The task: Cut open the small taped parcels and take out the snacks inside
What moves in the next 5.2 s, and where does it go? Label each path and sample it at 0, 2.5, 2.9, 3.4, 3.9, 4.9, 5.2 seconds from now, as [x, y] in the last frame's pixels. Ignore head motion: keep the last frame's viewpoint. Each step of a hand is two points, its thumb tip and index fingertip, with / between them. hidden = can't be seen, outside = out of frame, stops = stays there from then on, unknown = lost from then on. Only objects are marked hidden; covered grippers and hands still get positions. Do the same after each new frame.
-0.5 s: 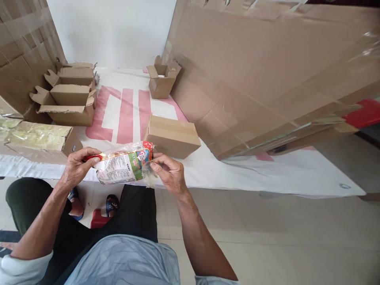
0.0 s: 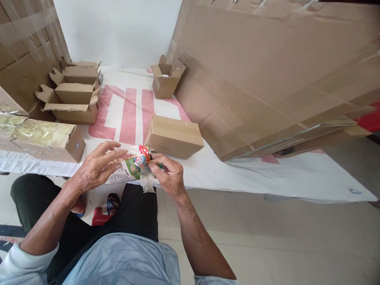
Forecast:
red and clear rice cracker packet: [126, 165] [125, 170] [128, 166] [131, 168] [130, 169] [117, 168] [109, 165]
crumpled strip of clear tape: [147, 180] [153, 167] [154, 164] [153, 167] [154, 165] [151, 145] [156, 144]
right hand: [147, 164]/[146, 166] [147, 152]/[146, 153] [150, 150]/[150, 153] [153, 154]/[154, 156] [152, 155]/[151, 156] [157, 141]/[158, 144] [168, 144]/[166, 145]

